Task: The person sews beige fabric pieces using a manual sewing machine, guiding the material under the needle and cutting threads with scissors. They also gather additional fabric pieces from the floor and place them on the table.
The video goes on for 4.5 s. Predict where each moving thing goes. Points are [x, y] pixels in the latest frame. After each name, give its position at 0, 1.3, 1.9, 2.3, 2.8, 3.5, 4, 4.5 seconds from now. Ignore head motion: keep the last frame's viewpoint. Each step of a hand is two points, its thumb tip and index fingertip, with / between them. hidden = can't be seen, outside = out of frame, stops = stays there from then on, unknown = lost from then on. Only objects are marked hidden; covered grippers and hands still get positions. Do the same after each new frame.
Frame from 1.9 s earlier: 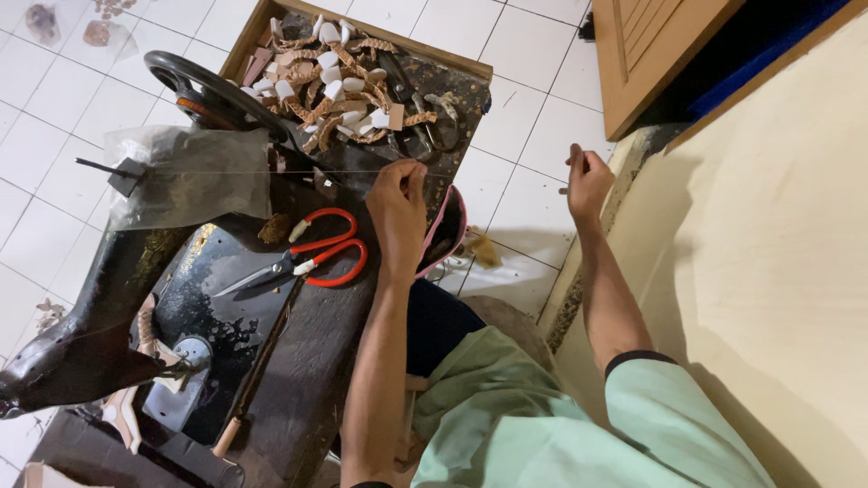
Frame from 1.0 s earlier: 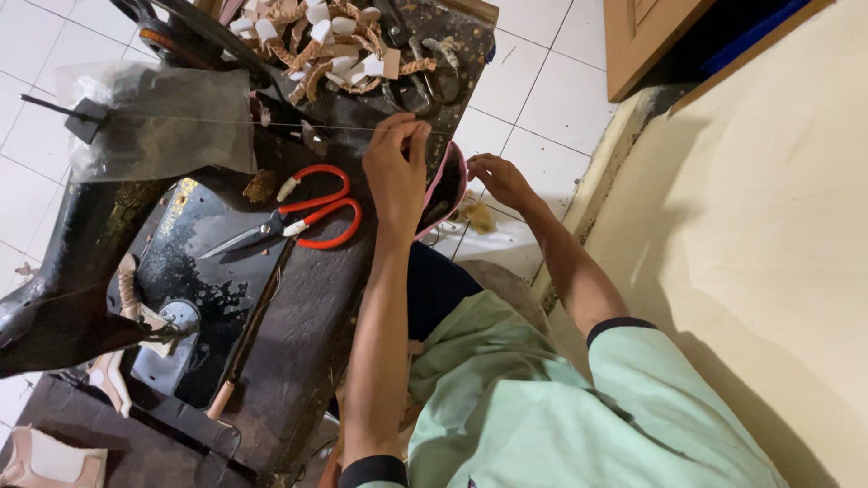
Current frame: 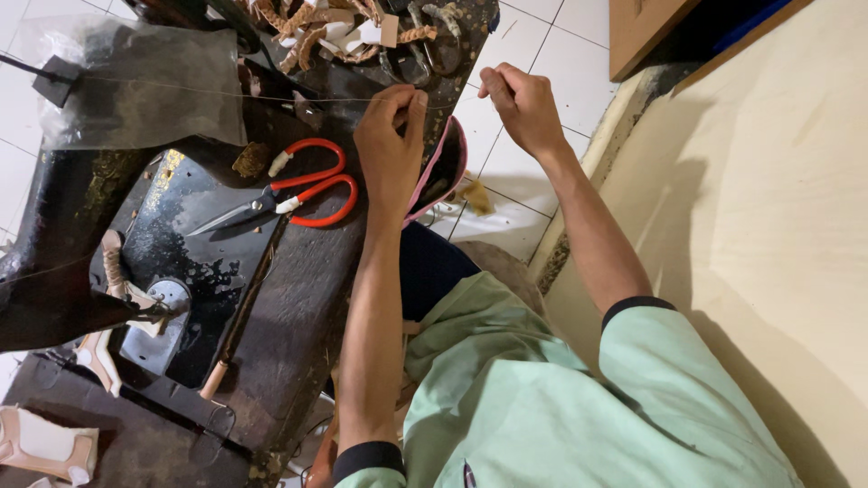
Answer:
pink thread spool: hidden hidden [475, 145] [563, 99] [583, 68] [486, 352] [427, 384] [361, 412]
left hand: [421, 95]/[416, 95] [496, 43]/outside [479, 103]/[448, 54] outside [527, 120]/[532, 67] [463, 362]/[467, 313] [389, 424]/[383, 419] [355, 469]/[332, 442]
right hand: [483, 73]/[485, 98] [472, 159]/[476, 141] [467, 131]/[470, 128] [582, 93]/[566, 86] [606, 106]/[565, 82] [460, 278]/[448, 266] [374, 375]/[370, 363] [363, 410]/[358, 405]

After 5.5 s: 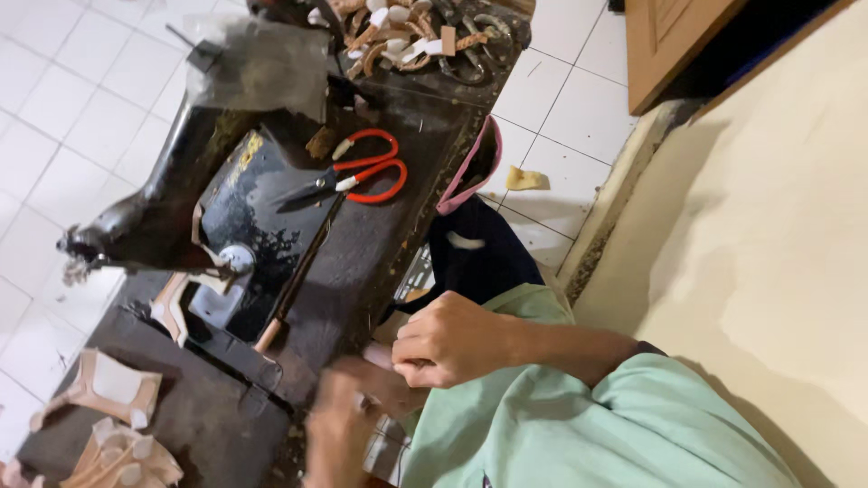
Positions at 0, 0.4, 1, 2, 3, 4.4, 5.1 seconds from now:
pink thread spool: [380, 358] [378, 294] [482, 237] [492, 211] [630, 173] [542, 166] [537, 132]
stack of beige fabric pieces: [413, 351] [413, 351] [413, 351] [418, 343] [148, 388] [142, 309] [142, 309]
left hand: [390, 407]/[376, 380] [394, 324]/[373, 304] [476, 254]/[481, 223] [429, 333]/[398, 317] [186, 391]/[112, 411] [549, 179]/[543, 184] [534, 125]/[525, 136]
right hand: [406, 380]/[414, 372] [425, 318]/[421, 306] [487, 215]/[476, 195] [471, 217]/[479, 201] [680, 157]/[608, 201] [579, 160]/[537, 134] [572, 80]/[533, 100]

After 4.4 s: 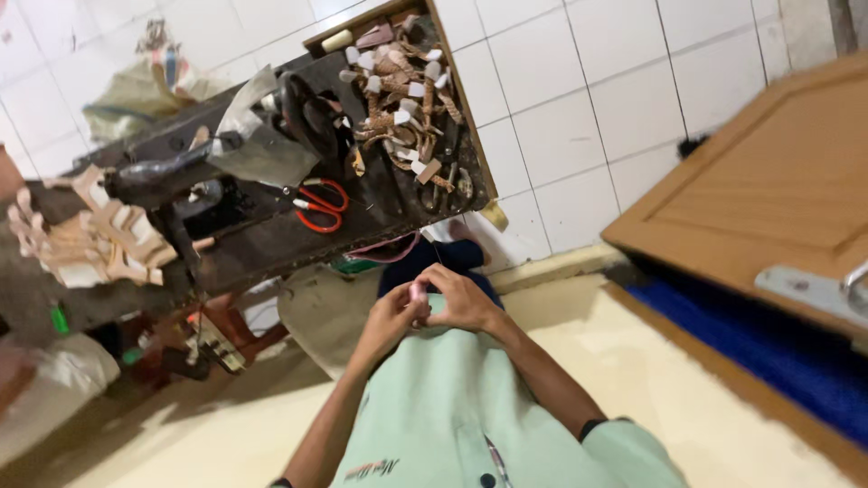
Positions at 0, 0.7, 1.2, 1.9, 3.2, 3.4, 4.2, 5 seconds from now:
pink thread spool: [418, 291] [447, 261] [484, 287] [440, 230] [441, 219] stops
bundle of beige and orange fabric pieces: hidden hidden hidden [354, 192] [354, 192] [354, 192] [312, 183] [449, 240]
left hand: [418, 298]/[423, 290] [456, 251]/[450, 248] [480, 278]/[472, 277] [447, 221]/[421, 223] [426, 233]/[411, 235] [406, 235]/[400, 233] [413, 232]/[406, 233] [423, 253]/[431, 244]
right hand: [420, 319]/[420, 283] [474, 266]/[456, 248] [474, 266]/[463, 263] [439, 241]/[431, 238] [442, 232]/[437, 228] [380, 230]/[372, 220] [314, 192]/[318, 184] [442, 249]/[433, 246]

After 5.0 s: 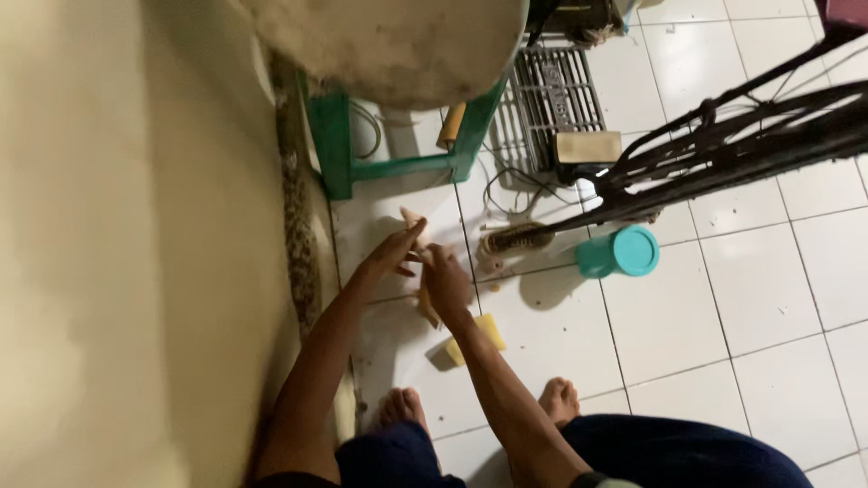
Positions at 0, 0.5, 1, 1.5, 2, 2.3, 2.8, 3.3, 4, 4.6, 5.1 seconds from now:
bundle of beige and orange fabric pieces: [427, 271] [409, 297] [409, 297] [409, 297] [394, 291] [399, 299] [393, 304] [388, 304] [399, 294] [389, 302] [422, 239]
yellow sponge: [476, 340] [476, 340] [476, 340] [476, 340] [476, 340] [476, 340] [476, 340] [476, 340] [476, 340] [519, 336] [604, 315]
left hand: [431, 214]/[433, 235] [416, 251]/[384, 200] [415, 244]/[415, 221] [395, 225]/[371, 209] [355, 255]/[343, 247] [385, 302]/[373, 291] [382, 300]/[393, 292] [394, 310]/[406, 309] [399, 311]/[397, 292] [391, 303]/[376, 278] [404, 235]/[411, 219]
right hand: [420, 254]/[427, 239] [508, 77]/[535, 68] [483, 66]/[503, 61] [486, 228]/[480, 213] [414, 303]/[436, 282] [411, 297]/[433, 281] [408, 282]/[393, 292] [391, 294]/[385, 296] [385, 332]/[394, 292] [498, 329]/[527, 303] [439, 264]/[450, 233]

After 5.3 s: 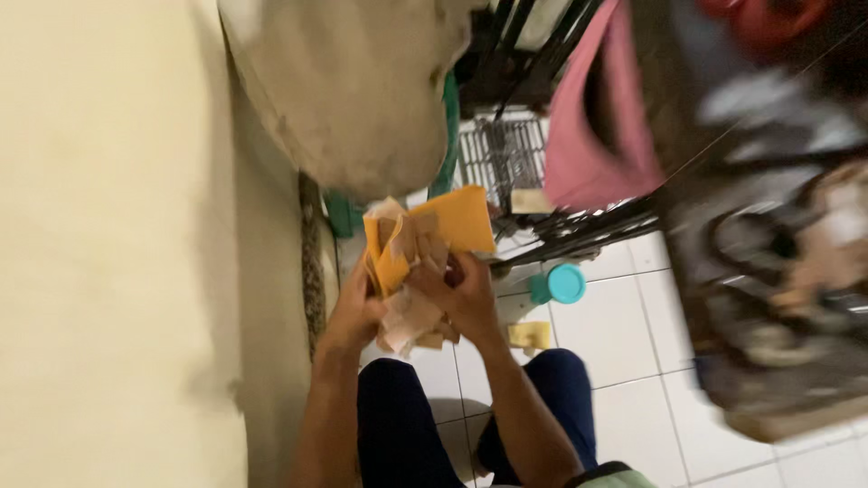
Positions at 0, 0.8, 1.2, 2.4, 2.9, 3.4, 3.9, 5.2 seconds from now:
bundle of beige and orange fabric pieces: [420, 262] outside outside outside outside outside outside [429, 28]
left hand: [382, 306]/[396, 235] outside outside outside outside outside outside outside
right hand: [413, 268]/[418, 249] outside outside outside outside outside outside [427, 6]/[475, 28]

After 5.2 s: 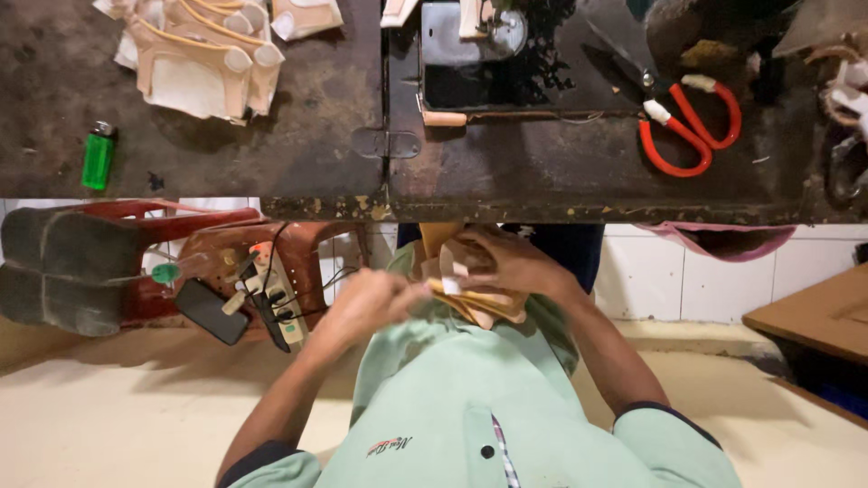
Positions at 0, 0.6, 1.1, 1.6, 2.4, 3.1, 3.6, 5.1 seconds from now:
bundle of beige and orange fabric pieces: [468, 278] [475, 280] [447, 283] [444, 293] [442, 301] [448, 290] [438, 272] [429, 266]
left hand: [423, 295]/[406, 300] [436, 270]/[441, 240] [397, 288]/[393, 255] [410, 296]/[404, 287] [442, 229]/[439, 219] [448, 304]/[445, 284] [417, 301]/[409, 285] [371, 255]/[369, 239]
right hand: [467, 284]/[465, 236] [499, 278]/[490, 240] [455, 294]/[445, 265] [443, 338]/[426, 325] [462, 315]/[448, 279] [489, 312]/[481, 277] [471, 260]/[473, 227] [445, 208]/[449, 195]

